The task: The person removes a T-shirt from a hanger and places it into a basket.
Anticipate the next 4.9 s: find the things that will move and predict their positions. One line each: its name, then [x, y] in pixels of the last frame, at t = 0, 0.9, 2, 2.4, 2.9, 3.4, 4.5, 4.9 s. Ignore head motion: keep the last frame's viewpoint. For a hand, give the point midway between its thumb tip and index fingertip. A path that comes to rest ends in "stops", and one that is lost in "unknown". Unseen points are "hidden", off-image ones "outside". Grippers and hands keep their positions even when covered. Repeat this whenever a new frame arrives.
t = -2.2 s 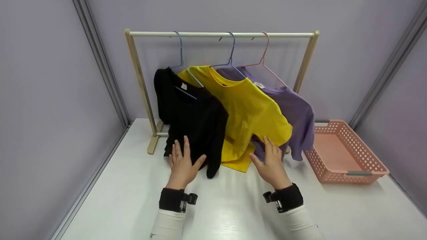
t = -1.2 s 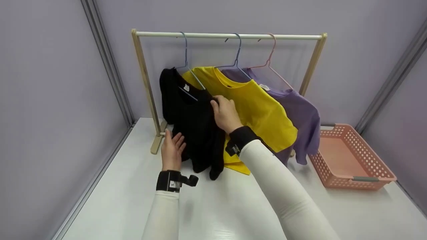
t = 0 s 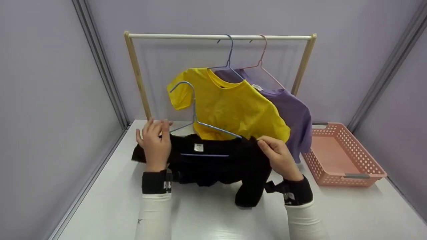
black long-sleeved shirt: [208, 165] [228, 180] [225, 179] [225, 179] [227, 180] [227, 182] [234, 181] [234, 181]
blue wire hanger: [198, 132] [228, 142] [247, 151] [251, 147] [269, 138] [291, 126] [270, 129] [239, 115]
left hand: [171, 122] [180, 148] [192, 149] [180, 150] [184, 155] [190, 154] [248, 169] [233, 161]
right hand: [258, 144] [276, 143] [252, 147] [266, 140] [291, 137] [306, 135] [282, 138] [267, 138]

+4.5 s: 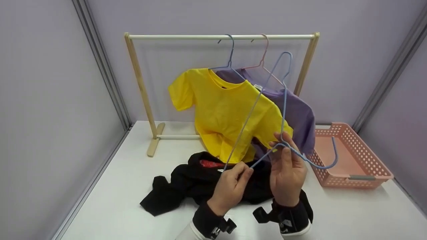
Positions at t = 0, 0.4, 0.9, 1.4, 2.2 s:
black long-sleeved shirt: [210, 183] [210, 183] [210, 183] [223, 189] [227, 188]
blue wire hanger: [272, 130] [241, 117] [202, 110] [180, 114] [178, 89]
left hand: [250, 172] [235, 163] [210, 151] [198, 140] [197, 105]
right hand: [284, 140] [270, 140] [240, 151] [215, 187] [243, 164]

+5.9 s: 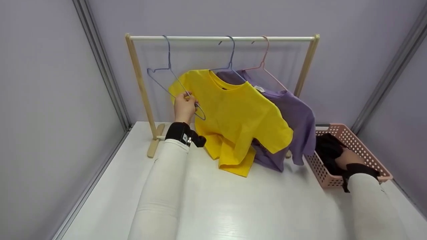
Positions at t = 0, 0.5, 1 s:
right hand: [338, 153] [337, 114] unknown

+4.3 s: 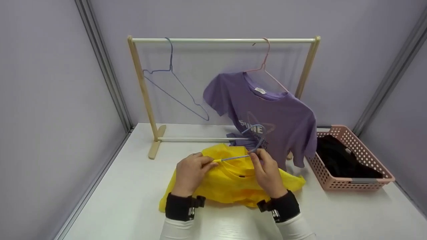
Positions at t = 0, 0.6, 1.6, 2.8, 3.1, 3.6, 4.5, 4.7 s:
yellow T-shirt: [230, 179] [232, 179] [238, 177] [235, 180] [235, 179] [216, 177] stops
blue wire hanger: [247, 155] [252, 157] [262, 150] [313, 130] [306, 135] [284, 138] [252, 122] [245, 120]
left hand: [218, 161] [213, 160] [208, 158] [209, 166] [218, 157] [259, 177] [243, 164] [241, 161]
right hand: [251, 155] [260, 152] [282, 144] [323, 141] [308, 144] [283, 147] [257, 148] [246, 160]

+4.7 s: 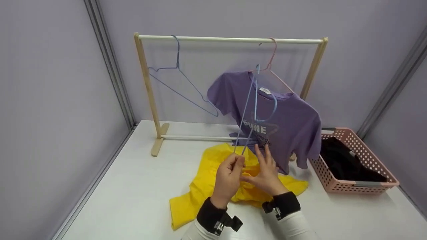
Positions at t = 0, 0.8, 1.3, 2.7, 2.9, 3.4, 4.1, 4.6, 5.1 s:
yellow T-shirt: [246, 180] [245, 184] [258, 157] [376, 98] [352, 124] [339, 143] [342, 146] stops
blue wire hanger: [178, 79] [178, 79] [178, 79] [178, 79] [178, 79] [178, 79] [169, 78] [162, 77] [167, 78]
blue wire hanger: [250, 120] [237, 117] [224, 91] [205, 69] [203, 73] [199, 79] [170, 79] [159, 77] [160, 77]
left hand: [245, 160] [243, 138] [239, 108] [221, 80] [222, 84] [218, 88] [189, 93] [176, 90] [187, 91]
right hand: [249, 160] [246, 177] [262, 143] [400, 89] [376, 107] [350, 144] [348, 165] [346, 163] [348, 156]

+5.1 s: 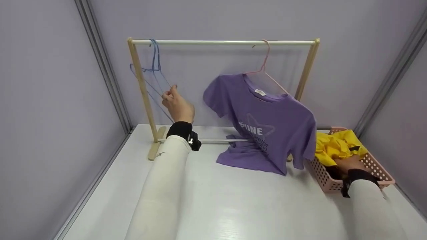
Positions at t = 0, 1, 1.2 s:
yellow T-shirt: [338, 147] [348, 146] [348, 146]
left hand: [182, 94] [206, 88] unknown
right hand: [344, 155] [315, 108] unknown

